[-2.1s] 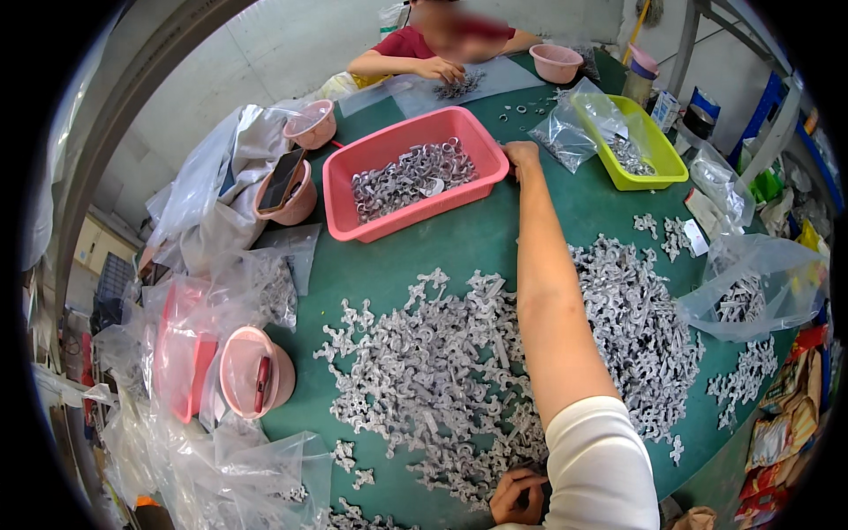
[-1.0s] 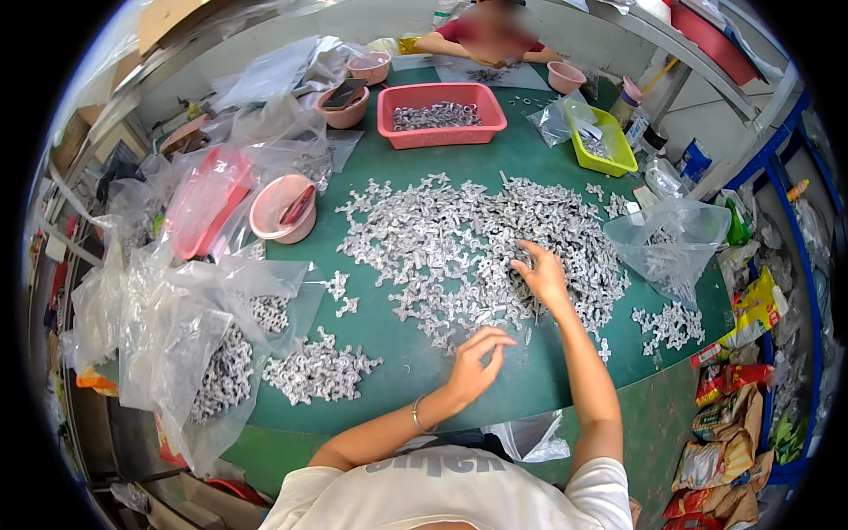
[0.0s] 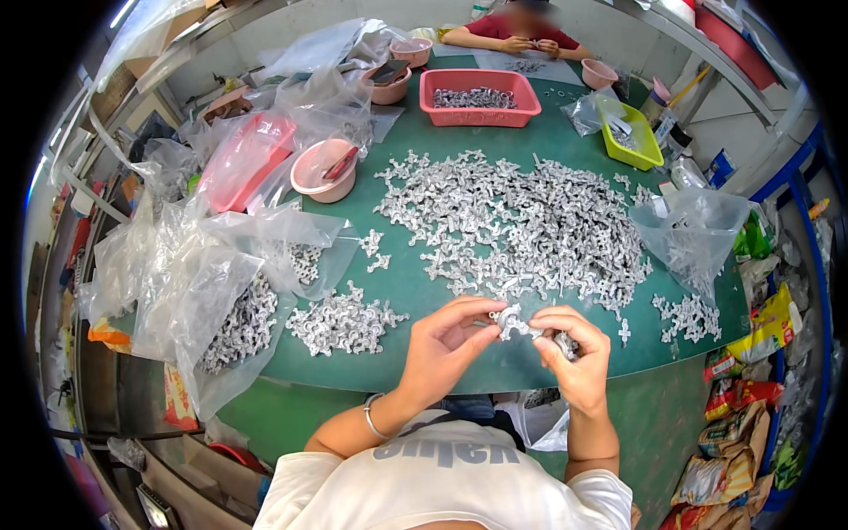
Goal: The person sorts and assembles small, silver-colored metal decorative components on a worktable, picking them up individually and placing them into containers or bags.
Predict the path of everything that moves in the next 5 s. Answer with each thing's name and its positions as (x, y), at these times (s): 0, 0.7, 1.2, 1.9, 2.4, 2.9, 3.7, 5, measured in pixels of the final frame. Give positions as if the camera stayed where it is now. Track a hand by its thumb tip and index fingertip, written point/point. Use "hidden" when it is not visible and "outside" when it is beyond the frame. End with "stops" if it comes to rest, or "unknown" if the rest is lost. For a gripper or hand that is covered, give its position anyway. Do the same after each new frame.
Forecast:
silver cross-shaped metal piece: (511, 322) (519, 343) (511, 346) (515, 349) (525, 347) (522, 349) hidden hidden
handful of small silver metal pieces: (567, 346) (558, 368) (547, 374) (549, 379) (564, 363) (549, 382) hidden (546, 355)
silver cross-shaped metal piece: hidden hidden hidden hidden hidden hidden (526, 278) (524, 333)
left hand: (494, 334)/(501, 301) (499, 334)/(501, 329) (491, 338)/(502, 327) (496, 341)/(504, 331) (500, 339)/(502, 345) (501, 329)/(501, 349) (384, 314)/(376, 311) (499, 340)/(503, 321)
right hand: (534, 342)/(534, 325) (550, 350)/(539, 347) (543, 353)/(532, 349) (546, 354)/(535, 347) (545, 353)/(541, 352) (553, 354)/(544, 355) (525, 277)/(535, 272) (546, 322)/(535, 334)

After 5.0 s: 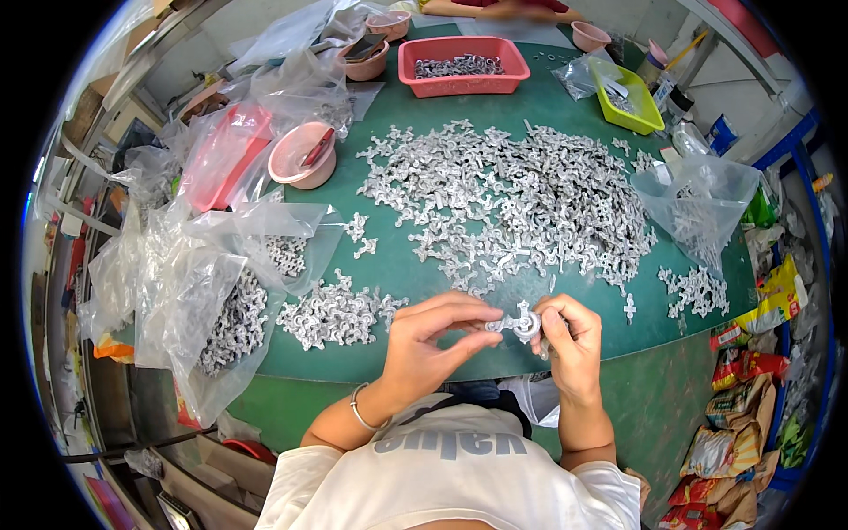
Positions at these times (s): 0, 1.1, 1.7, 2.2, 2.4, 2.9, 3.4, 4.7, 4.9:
handful of small silver metal pieces: (545, 346) hidden hidden (542, 300) (547, 300) (612, 281) (643, 238) (552, 398) hidden
silver cross-shaped metal piece: (519, 323) (382, 304) hidden hidden hidden hidden hidden hidden hidden
thin silver metal strip: hidden hidden hidden (520, 280) (518, 282) (604, 239) hidden hidden hidden
left hand: (491, 334)/(495, 313) (385, 306)/(377, 299) (434, 310)/(430, 298) (515, 312)/(509, 278) (500, 306)/(505, 291) (490, 319)/(495, 308) (487, 330)/(492, 318) (497, 353)/(502, 342) (488, 353)/(495, 342)
right hand: (543, 310)/(532, 323) (518, 258)/(519, 244) (522, 255)/(531, 249) (530, 277)/(530, 264) (529, 285)/(533, 265) (622, 245)/(618, 245) (655, 214)/(649, 207) (555, 383)/(553, 380) (554, 386)/(562, 384)

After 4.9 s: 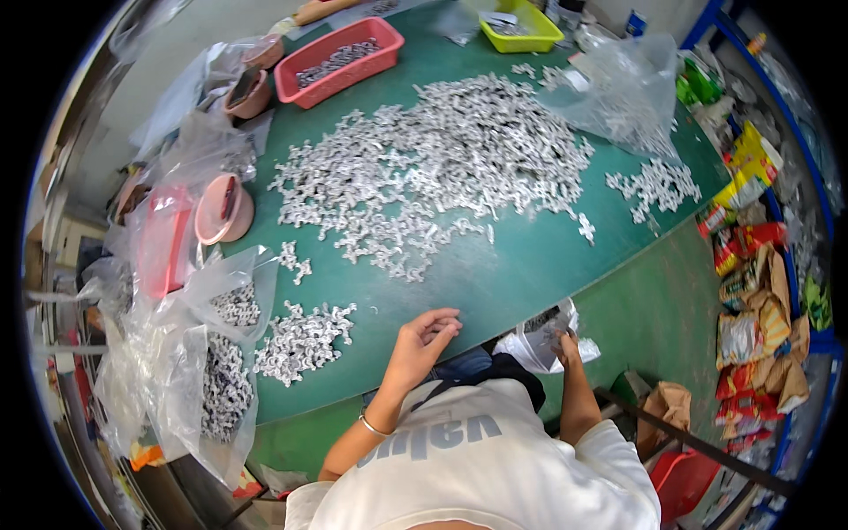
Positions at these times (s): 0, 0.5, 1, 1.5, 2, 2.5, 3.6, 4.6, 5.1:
silver cross-shaped metal piece: hidden (470, 228) (470, 228) (469, 285) (469, 299) (475, 308) (470, 296) (466, 283) (474, 284)
left hand: (452, 328)/(457, 314) (459, 320)/(462, 306) (447, 310)/(448, 292) (448, 304)/(445, 282) (449, 319)/(449, 297) (451, 333)/(448, 307) (453, 323)/(448, 298) (452, 308)/(445, 288) (456, 310)/(449, 288)
right hand: (555, 330)/(564, 325) (514, 251)/(515, 234) (509, 231)/(508, 233) (473, 298)/(474, 274) (476, 314)/(474, 281) (492, 312)/(485, 289) (487, 295)/(475, 274) (481, 282)/(470, 261) (490, 278)/(479, 264)

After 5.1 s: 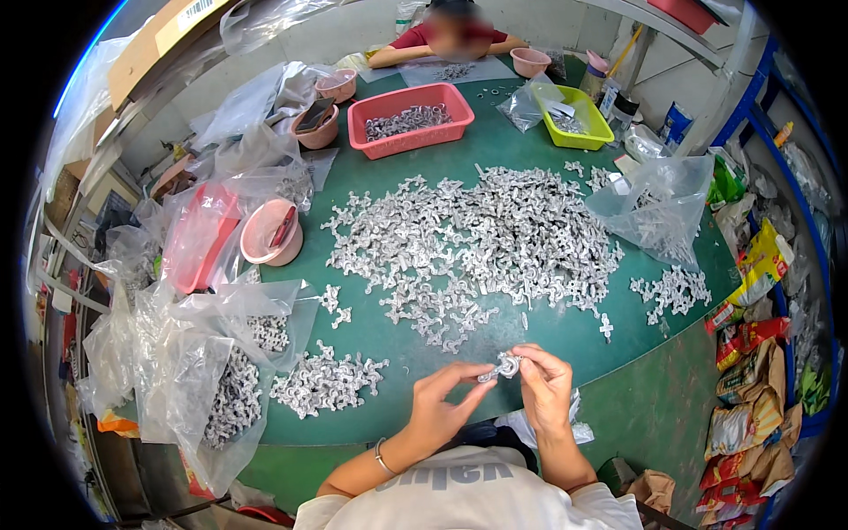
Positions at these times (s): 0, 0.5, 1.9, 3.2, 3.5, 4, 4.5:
silver cross-shaped metal piece: (505, 366) (520, 381) (529, 397) hidden hidden hidden hidden
small silver metal piece: hidden hidden hidden hidden (482, 314) (453, 169) hidden
left hand: (487, 386)/(485, 367) (497, 402)/(499, 382) (513, 426)/(509, 401) (345, 375)/(334, 365) (374, 374)/(365, 359) (416, 366)/(411, 351) (444, 347)/(439, 329)
right hand: (521, 363)/(513, 350) (539, 375)/(531, 364) (544, 385)/(535, 378) (495, 321)/(498, 313) (478, 313)/(485, 310) (458, 173)/(454, 173) (449, 282)/(446, 254)

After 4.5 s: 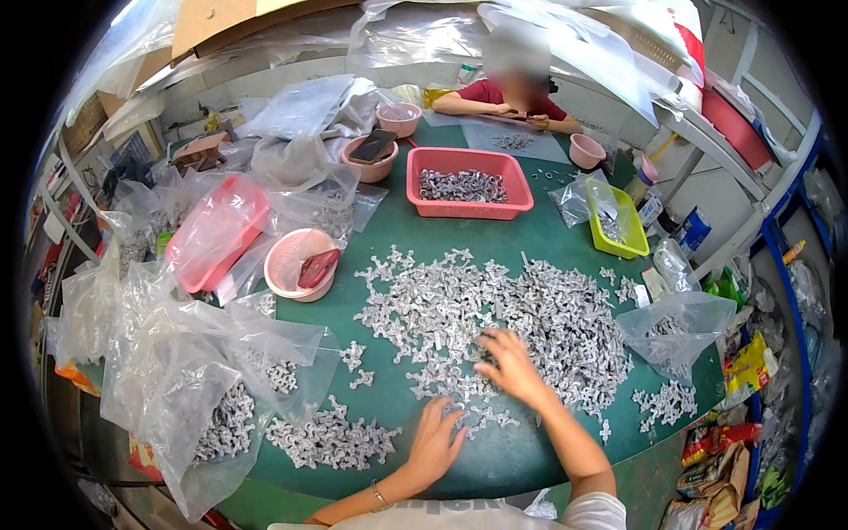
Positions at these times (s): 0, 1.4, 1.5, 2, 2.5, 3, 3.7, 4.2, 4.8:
silver cross-shaped metal piece: hidden hidden hidden hidden (481, 446) (484, 441) (480, 414) (523, 217) (554, 221)
left hand: (463, 430)/(463, 414) (476, 409)/(476, 399) (478, 410)/(479, 401) (469, 441)/(472, 426) (461, 480)/(468, 466) (482, 481)/(486, 464) (478, 440)/(480, 424) (458, 414)/(462, 401) (465, 420)/(467, 406)
right hand: (479, 368)/(482, 340) (475, 403)/(476, 390) (476, 403)/(477, 392) (518, 385)/(518, 383) (507, 461)/(505, 457) (510, 470)/(511, 464) (505, 439)/(506, 425) (542, 229)/(547, 222) (552, 229)/(560, 226)

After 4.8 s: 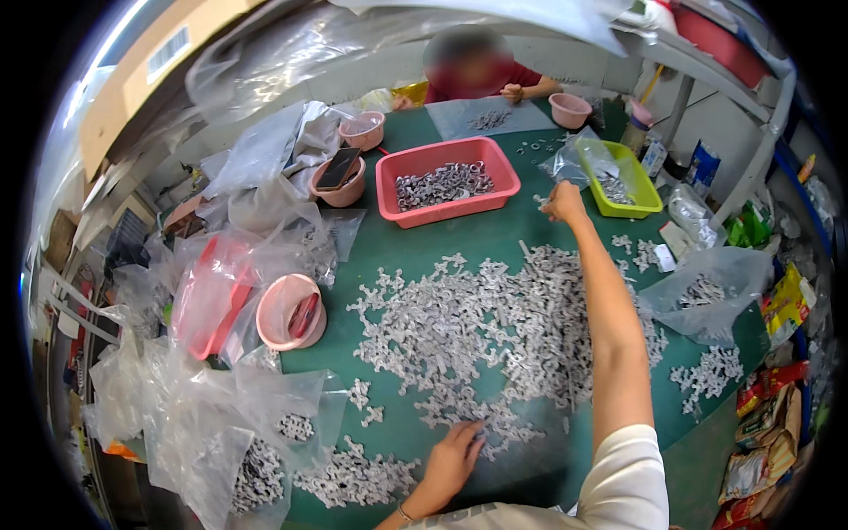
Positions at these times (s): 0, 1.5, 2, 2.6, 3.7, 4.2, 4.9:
silver cross-shaped metal piece: (542, 201) outside outside outside outside stops
left hand: (481, 441)/(481, 427) outside outside/(479, 522) outside outside outside outside
right hand: (544, 210)/(551, 203) outside (513, 527)/(506, 520) outside/(506, 522) outside outside outside/(529, 529)

